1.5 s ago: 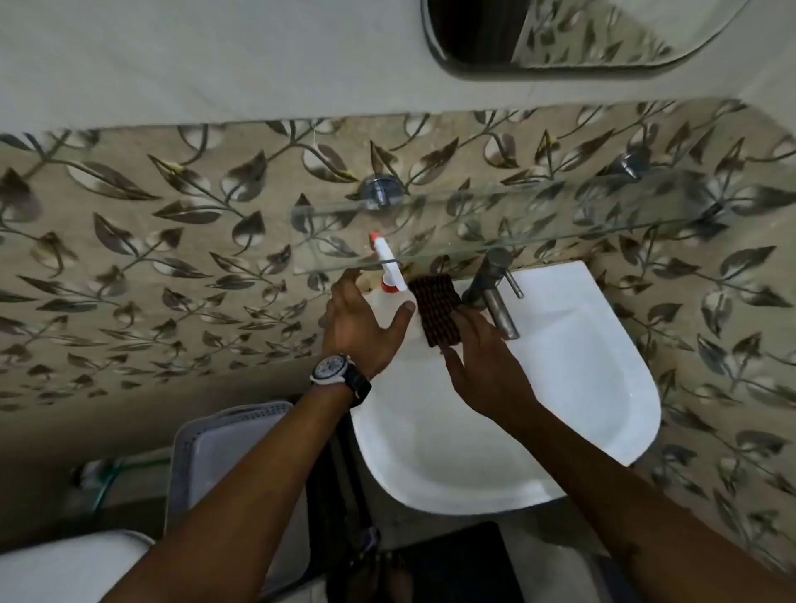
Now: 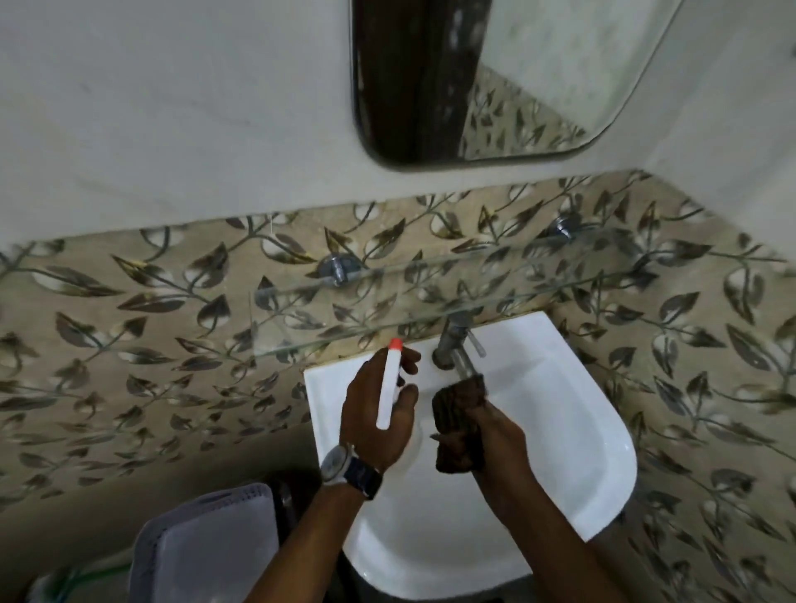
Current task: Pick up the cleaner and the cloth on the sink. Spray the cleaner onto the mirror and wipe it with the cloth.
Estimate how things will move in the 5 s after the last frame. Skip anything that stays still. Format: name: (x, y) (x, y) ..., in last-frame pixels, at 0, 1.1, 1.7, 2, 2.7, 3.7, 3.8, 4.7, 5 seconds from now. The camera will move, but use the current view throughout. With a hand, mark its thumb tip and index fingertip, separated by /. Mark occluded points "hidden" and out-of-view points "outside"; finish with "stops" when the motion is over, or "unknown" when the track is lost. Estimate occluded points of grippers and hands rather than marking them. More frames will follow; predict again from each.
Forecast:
white spray bottle with red nozzle: (383, 416) outside outside outside (405, 206) outside outside hidden hidden
dark brown checked cloth: (458, 425) outside outside outside outside outside outside hidden hidden
right hand: (459, 407)/(453, 412) outside outside outside outside outside outside unknown

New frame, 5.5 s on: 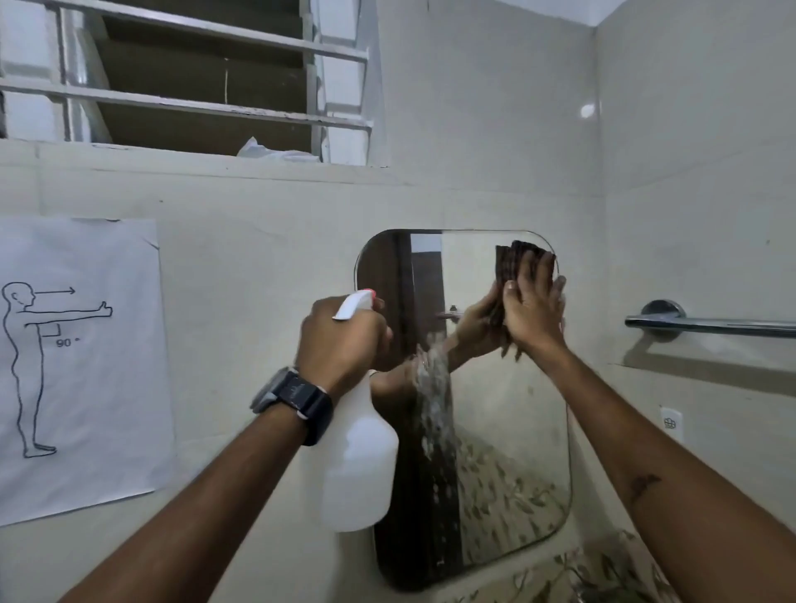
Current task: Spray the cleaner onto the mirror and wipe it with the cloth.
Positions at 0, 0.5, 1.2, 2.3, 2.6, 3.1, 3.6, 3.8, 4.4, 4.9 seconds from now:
white spray bottle with red nozzle: (354, 423) (374, 443) (345, 499) outside (324, 601) (347, 588) (331, 601) (332, 597) (326, 549) (333, 526)
dark brown checked cloth: (530, 276) (483, 306) (535, 354) (572, 427) (510, 459) (462, 501) (507, 492) (406, 528) (373, 247) (536, 254)
left hand: (380, 336)/(394, 323) (387, 356)/(397, 354) (373, 405)/(383, 380) (333, 493)/(352, 466) (342, 499)/(362, 474) (360, 486)/(381, 460) (350, 494)/(367, 465) (351, 491)/(369, 460) (338, 447)/(359, 417) (351, 425)/(367, 395)
right hand: (510, 283)/(527, 253) (462, 315)/(480, 279) (517, 366)/(542, 336) (557, 442)/(581, 416) (487, 479)/(510, 442) (448, 540)/(463, 491) (487, 518)/(513, 481) (398, 581)/(390, 521) (367, 283)/(366, 232) (517, 267)/(536, 236)

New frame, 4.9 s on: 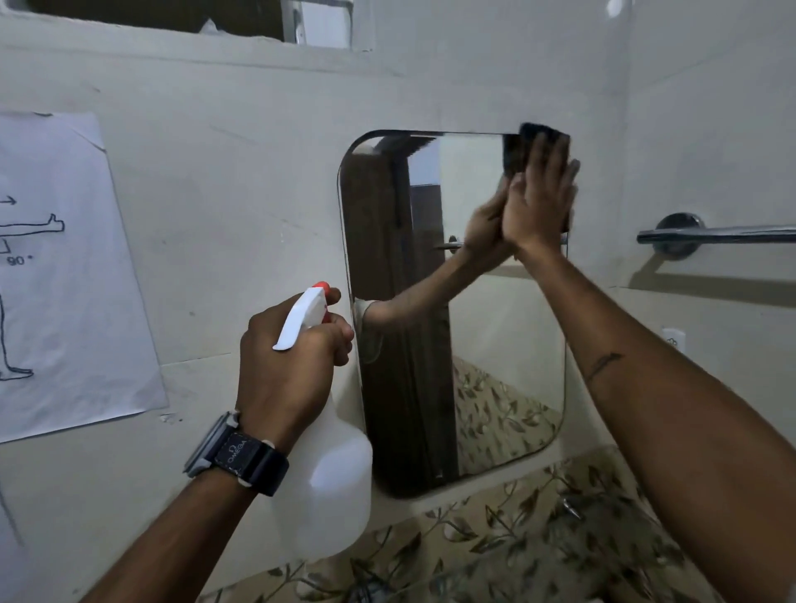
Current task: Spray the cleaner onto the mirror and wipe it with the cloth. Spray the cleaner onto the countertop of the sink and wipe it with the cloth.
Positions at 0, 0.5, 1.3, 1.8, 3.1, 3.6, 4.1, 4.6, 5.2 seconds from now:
white spray bottle with red nozzle: (320, 438) (340, 461) (337, 462) (325, 489) outside outside outside outside outside
dark brown checked cloth: (545, 162) (547, 333) (501, 145) (430, 453) (400, 481) outside (530, 560) (501, 453) (469, 565)
left hand: (334, 340)/(352, 310) (352, 368)/(370, 339) (339, 368)/(357, 337) (338, 399)/(356, 364) (303, 508)/(328, 464) (322, 568)/(345, 527) outside outside outside
right hand: (523, 178)/(546, 140) (528, 354)/(551, 319) (480, 165)/(490, 121) (436, 485)/(398, 465) (420, 500)/(372, 485) outside/(513, 562) (535, 554)/(528, 507) (498, 462)/(501, 432) (483, 546)/(473, 509)

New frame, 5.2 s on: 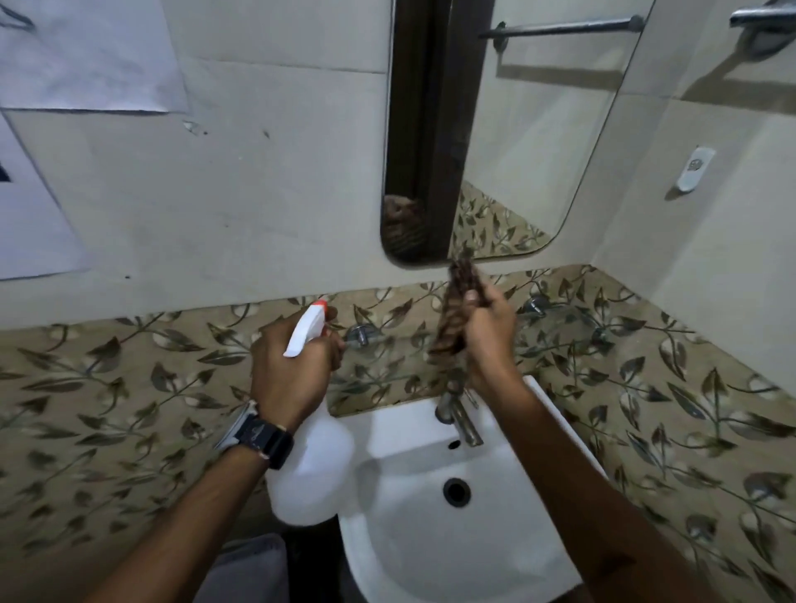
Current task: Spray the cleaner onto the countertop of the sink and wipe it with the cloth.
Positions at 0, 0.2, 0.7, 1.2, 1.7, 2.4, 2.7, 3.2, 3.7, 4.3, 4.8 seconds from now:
white spray bottle with red nozzle: (311, 429) (311, 461) (315, 503) (346, 508) (429, 486) (482, 464) (485, 452) (365, 414) (326, 433) (304, 454) (261, 488)
dark brown checked cloth: (456, 308) (526, 315) (537, 349) (564, 360) (625, 378) (677, 399) (663, 384) (551, 303) (531, 315) (415, 343) (301, 366)
left hand: (329, 349)/(344, 341) (343, 377)/(342, 375) (341, 413)/(352, 424) (373, 408)/(388, 446) (468, 412)/(477, 433) (514, 395)/(509, 410) (520, 391)/(522, 406) (377, 353)/(394, 334) (342, 364)/(355, 347) (320, 383)/(334, 359) (276, 411)/(300, 384)
right hand: (472, 296)/(469, 271) (537, 310)/(539, 283) (553, 341)/(555, 313) (580, 351)/(580, 322) (648, 373)/(646, 341) (703, 395)/(703, 364) (687, 377)/(683, 350) (562, 314)/(556, 301) (535, 328)/(539, 322) (415, 352)/(418, 336) (284, 406)/(294, 356)

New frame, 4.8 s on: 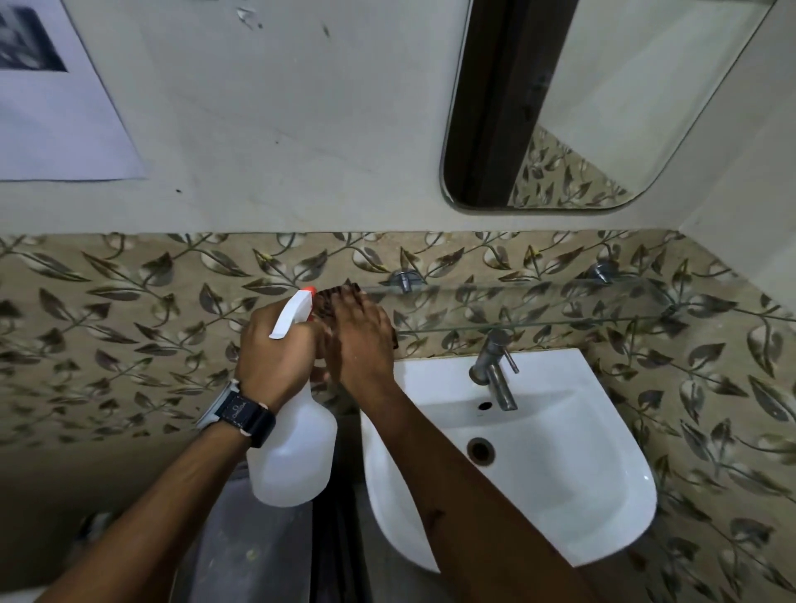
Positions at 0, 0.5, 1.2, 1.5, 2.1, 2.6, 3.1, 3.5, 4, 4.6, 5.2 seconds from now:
white spray bottle with red nozzle: (295, 410) (294, 416) (294, 419) (356, 414) (411, 415) (453, 418) (422, 410) (415, 419) (406, 424) (399, 411) (302, 407)
dark brown checked cloth: (342, 302) (452, 298) (352, 302) (458, 299) (629, 288) (525, 299) (603, 286) (453, 336) (610, 345) (559, 323) (384, 337)
left hand: (315, 339)/(341, 316) (308, 345)/(328, 322) (307, 346)/(326, 335) (379, 342)/(393, 317) (436, 346)/(448, 328) (477, 356)/(494, 338) (451, 346)/(462, 323) (442, 352)/(452, 356) (436, 359)/(445, 356) (424, 346)/(435, 336) (322, 337)/(327, 333)
right hand: (322, 339)/(336, 292) (459, 310)/(464, 291) (349, 319)/(353, 292) (469, 315)/(468, 293) (629, 303)/(635, 300) (540, 312)/(539, 291) (606, 310)/(610, 301) (454, 358)/(438, 331) (625, 345)/(624, 343) (618, 319)/(565, 302) (441, 317)/(381, 315)

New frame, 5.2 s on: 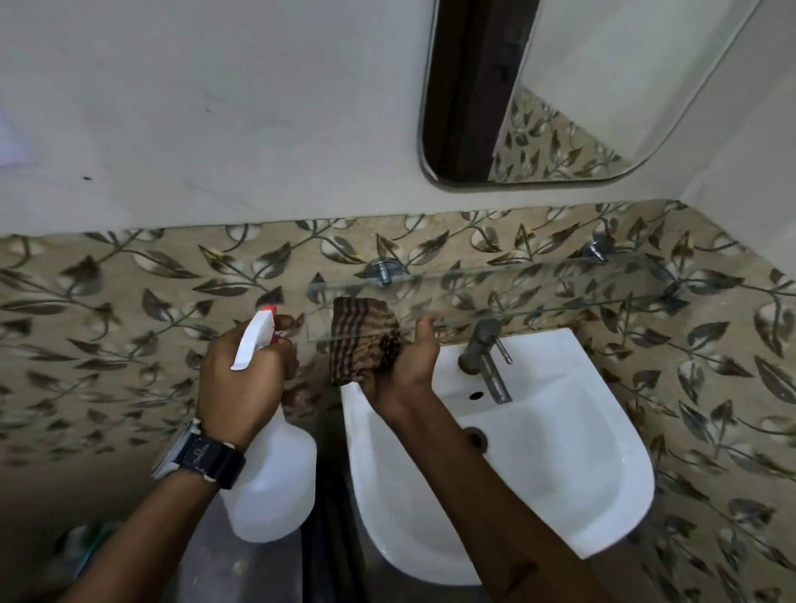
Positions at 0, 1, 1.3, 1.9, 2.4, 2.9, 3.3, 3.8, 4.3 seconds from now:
white spray bottle with red nozzle: (267, 441) (331, 518) (371, 515) (380, 522) (395, 516) (503, 494) (509, 513) (450, 578) outside
dark brown checked cloth: (363, 339) (481, 458) (521, 456) (539, 467) (557, 485) (606, 515) (626, 537) (657, 565) (608, 526)
left hand: (286, 355)/(294, 345) (357, 418)/(365, 423) (405, 433)/(414, 424) (410, 434)/(423, 442) (421, 437)/(425, 439) (540, 412)/(546, 439) (560, 444)/(565, 466) (551, 532)/(540, 559) (463, 563)/(459, 580)
right hand: (427, 313)/(359, 314) (525, 427)/(477, 426) (538, 431)/(517, 436) (556, 441)/(530, 440) (574, 459)/(548, 457) (629, 489)/(595, 478) (647, 508)/(615, 498) (685, 542)/(644, 523) (636, 506)/(599, 492)

